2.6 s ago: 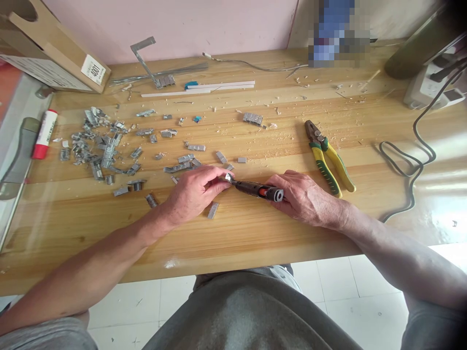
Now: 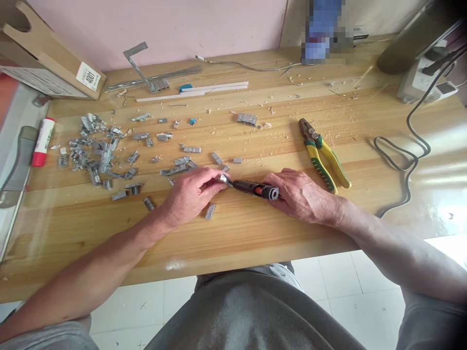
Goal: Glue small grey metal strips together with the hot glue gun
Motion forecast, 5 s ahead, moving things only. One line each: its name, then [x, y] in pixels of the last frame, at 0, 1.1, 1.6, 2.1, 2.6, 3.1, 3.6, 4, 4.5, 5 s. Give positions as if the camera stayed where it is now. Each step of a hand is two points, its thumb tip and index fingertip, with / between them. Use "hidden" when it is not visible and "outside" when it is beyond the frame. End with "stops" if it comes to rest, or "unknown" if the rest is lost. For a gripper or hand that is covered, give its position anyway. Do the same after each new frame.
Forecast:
black hot glue gun: [257, 190] [256, 191] [256, 190] [256, 190] [257, 190] [257, 190] [257, 190] [260, 188] [266, 184] [266, 185]
long glued grey metal strip piece: [223, 178] [224, 179] [223, 179] [223, 178] [223, 178] [222, 177] [213, 169] [189, 152] [108, 110] [118, 112]
left hand: [225, 183]/[228, 179] [224, 182]/[227, 179] [225, 183]/[227, 179] [225, 182]/[227, 178] [226, 182]/[227, 178] [225, 182]/[225, 178] [222, 174]/[219, 170] [193, 159]/[191, 144] [120, 122]/[119, 113] unknown

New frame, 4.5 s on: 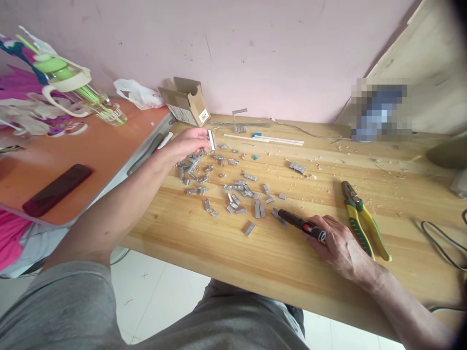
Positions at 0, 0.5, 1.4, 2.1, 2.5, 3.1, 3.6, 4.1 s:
black hot glue gun: [302, 226] [303, 226] [326, 211] [332, 206] [328, 210] [330, 198] [306, 196] [300, 200]
small grey metal strip: [278, 216] [278, 216] [279, 220] [254, 146] [248, 147] stops
right hand: [307, 233]/[304, 228] [308, 233]/[305, 228] [323, 219]/[326, 218] [329, 214]/[333, 214] [325, 217]/[329, 216] [325, 208]/[329, 204] [301, 204]/[305, 197] [298, 208]/[300, 201]

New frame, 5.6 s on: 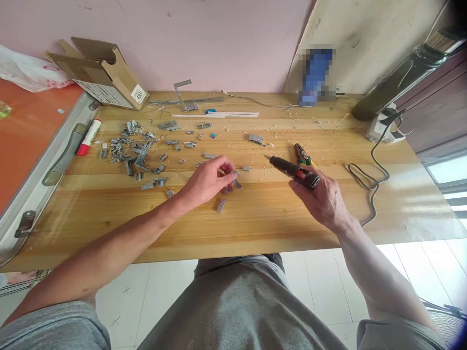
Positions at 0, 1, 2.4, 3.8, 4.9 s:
black hot glue gun: [295, 172] [260, 202] [259, 198] stops
small grey metal strip: [231, 175] [234, 187] stops
left hand: [238, 176]/[232, 175] [237, 190]/[237, 188] [234, 188]/[237, 185] stops
right hand: [291, 182]/[293, 177] [267, 205]/[262, 202] [265, 199]/[263, 198] stops

